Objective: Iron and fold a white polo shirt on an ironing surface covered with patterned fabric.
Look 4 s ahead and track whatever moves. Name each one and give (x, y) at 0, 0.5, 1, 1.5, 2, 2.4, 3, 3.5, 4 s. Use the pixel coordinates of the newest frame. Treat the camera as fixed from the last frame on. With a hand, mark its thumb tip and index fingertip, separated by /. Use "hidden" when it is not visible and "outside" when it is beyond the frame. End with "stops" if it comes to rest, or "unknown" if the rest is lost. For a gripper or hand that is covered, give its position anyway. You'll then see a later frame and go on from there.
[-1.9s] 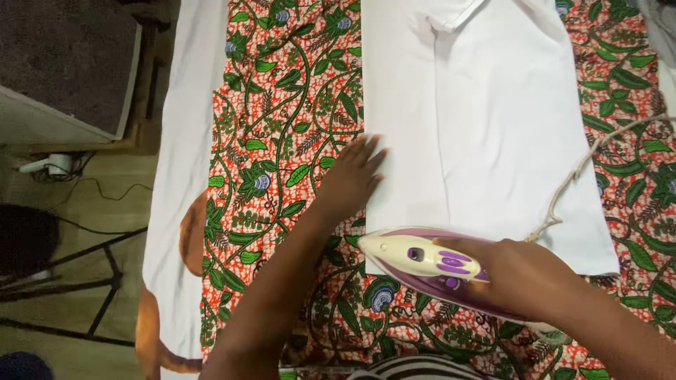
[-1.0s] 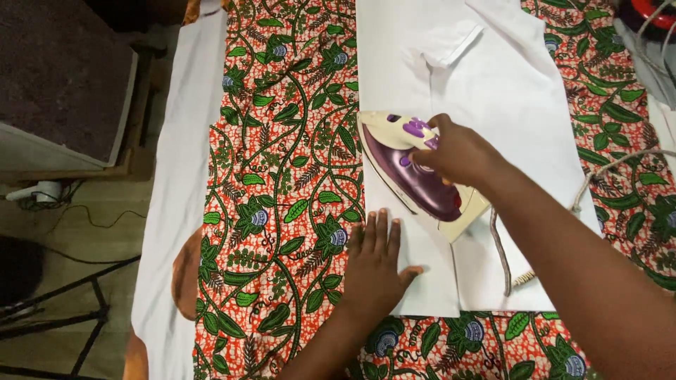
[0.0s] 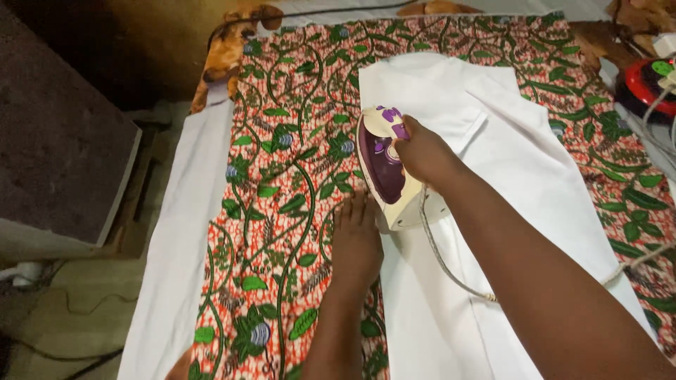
purple and cream steam iron: (393, 167) (375, 112) (385, 99) (403, 162) (445, 204) (456, 207) (460, 213) (470, 284) (501, 357)
left hand: (373, 224)/(369, 196) (374, 227)/(373, 198) (384, 221)/(372, 197) (383, 222)/(372, 203) (382, 223)/(379, 206) (385, 223)/(379, 215) (378, 224)/(377, 218) (370, 194)/(365, 186) (431, 249)/(429, 201)
right hand: (396, 143)/(406, 115) (373, 86)/(376, 75) (373, 72)/(380, 68) (400, 131)/(406, 114) (452, 183)/(460, 155) (465, 187)/(473, 159) (465, 193)/(462, 162) (469, 278)/(439, 230) (519, 374)/(454, 305)

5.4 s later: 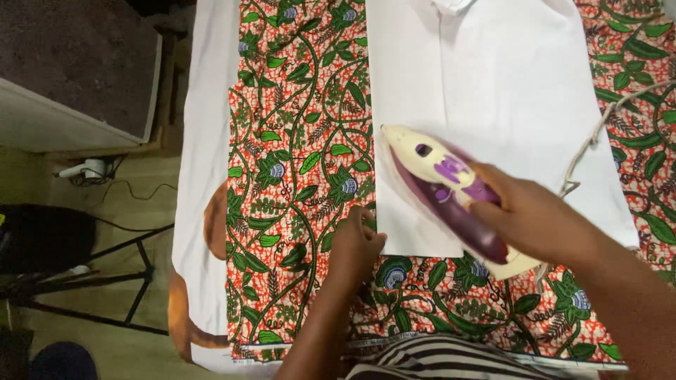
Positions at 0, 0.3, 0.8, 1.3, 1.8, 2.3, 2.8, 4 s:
purple and cream steam iron: (456, 198) (440, 215) (447, 185) (430, 169) (451, 244) (562, 152) (562, 123) (543, 76)
left hand: (385, 238)/(370, 218) (382, 238)/(369, 222) (385, 238)/(374, 241) (377, 240)/(364, 238) (358, 240)/(349, 242) (438, 222)/(427, 183) (442, 184)/(434, 155) (438, 93)/(425, 69)
right hand: (475, 208)/(469, 173) (446, 213)/(445, 179) (447, 184)/(436, 156) (428, 165)/(429, 132) (457, 263)/(438, 222) (535, 171)/(559, 129) (514, 156)/(524, 121) (383, 16)/outside

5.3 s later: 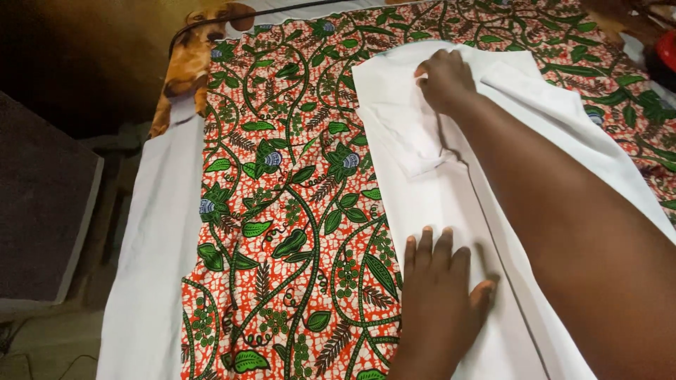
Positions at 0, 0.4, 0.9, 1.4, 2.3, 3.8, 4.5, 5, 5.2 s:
purple and cream steam iron: (666, 301) (666, 301) (666, 301) outside (659, 274) (471, 157) (468, 155) (439, 142) (429, 134)
left hand: (489, 285)/(462, 251) (486, 284)/(460, 250) (490, 286)/(463, 252) (481, 303)/(457, 261) (486, 313)/(463, 266) (491, 319)/(464, 266) (489, 316)/(462, 264) stops
right hand: (418, 82)/(414, 76) (423, 67)/(420, 52) (450, 79)/(451, 49) outside (650, 263)/(658, 265) (466, 114)/(468, 125) (463, 115)/(460, 123) (427, 99)/(430, 109) (412, 91)/(423, 104)

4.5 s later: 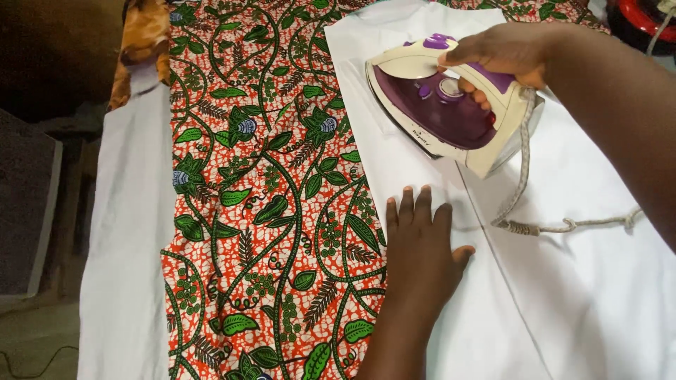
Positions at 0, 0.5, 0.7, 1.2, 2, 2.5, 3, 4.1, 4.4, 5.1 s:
purple and cream steam iron: (449, 103) (421, 93) (412, 86) (419, 112) (424, 96) (435, 89) (452, 85) (466, 84) (478, 100) (567, 176)
right hand: (443, 64)/(441, 75) (409, 51)/(412, 63) (395, 44)/(405, 58) (404, 73)/(413, 75) (412, 57)/(421, 56) (423, 48)/(440, 40) (441, 46)/(453, 43) (458, 45)/(477, 49) (469, 59)/(487, 59) (570, 140)/(573, 132)

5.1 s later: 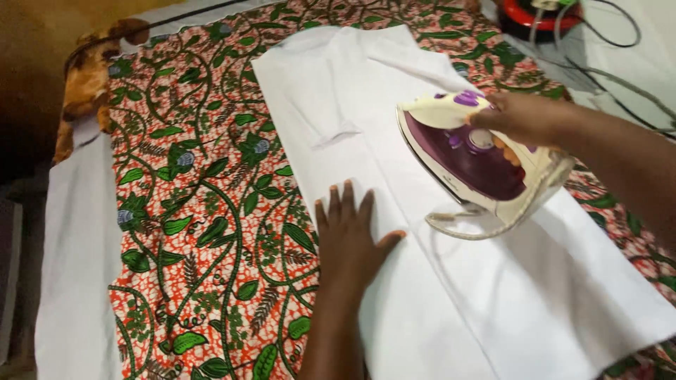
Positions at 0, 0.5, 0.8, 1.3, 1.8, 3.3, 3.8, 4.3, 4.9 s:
purple and cream steam iron: (475, 153) (579, 181) (674, 127) (579, 160) (570, 192) stops
white polo shirt: (433, 185) (433, 185) (433, 185) (433, 185) (433, 185) (369, 214) (363, 192) (360, 180) (357, 185)
left hand: (403, 233)/(367, 191) (397, 236)/(364, 194) (391, 236)/(360, 194) (381, 230)/(354, 189) (421, 145)/(404, 149) (276, 114)/(269, 114) (363, 92)/(355, 71) (324, 23)/(312, 11) (325, 39)/(311, 43)
right hand: (465, 122)/(473, 115) (585, 157)/(593, 147) (661, 155)/(662, 128) (568, 198)/(564, 161) (549, 283)/(576, 249) outside/(391, 354) (396, 197)/(408, 191) (398, 184)/(408, 188) (406, 176)/(412, 182)

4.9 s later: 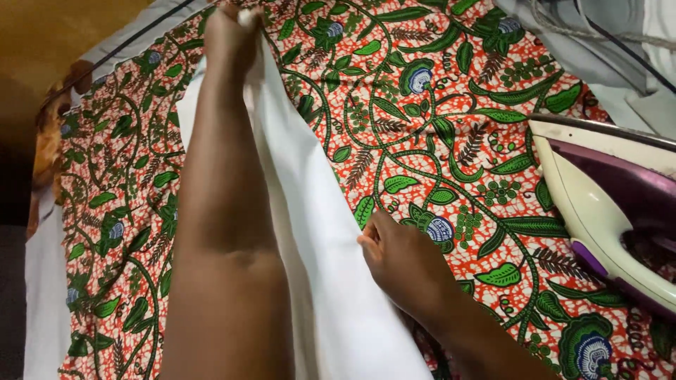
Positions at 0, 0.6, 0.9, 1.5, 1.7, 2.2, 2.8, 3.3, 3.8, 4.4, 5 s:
purple and cream steam iron: (623, 211) (623, 211) (623, 211) (623, 211) (623, 211) (623, 211) (623, 211) (623, 211) (623, 211) outside outside
white polo shirt: (312, 237) (316, 235) (315, 233) (317, 236) (305, 241) outside outside outside (328, 378) (345, 370) (345, 370)
left hand: (266, 22)/(253, 30) (289, 26)/(267, 24) (273, 2)/(270, 0) (305, 29)/(277, 8) (343, 132)/(324, 96) outside outside outside outside outside outside
right hand: (360, 237)/(373, 240) (370, 266)/(383, 263) (381, 265)/(403, 267) (386, 262)/(411, 269) (397, 250)/(418, 268) (460, 308)/(460, 303) outside outside outside (668, 266)/outside outside

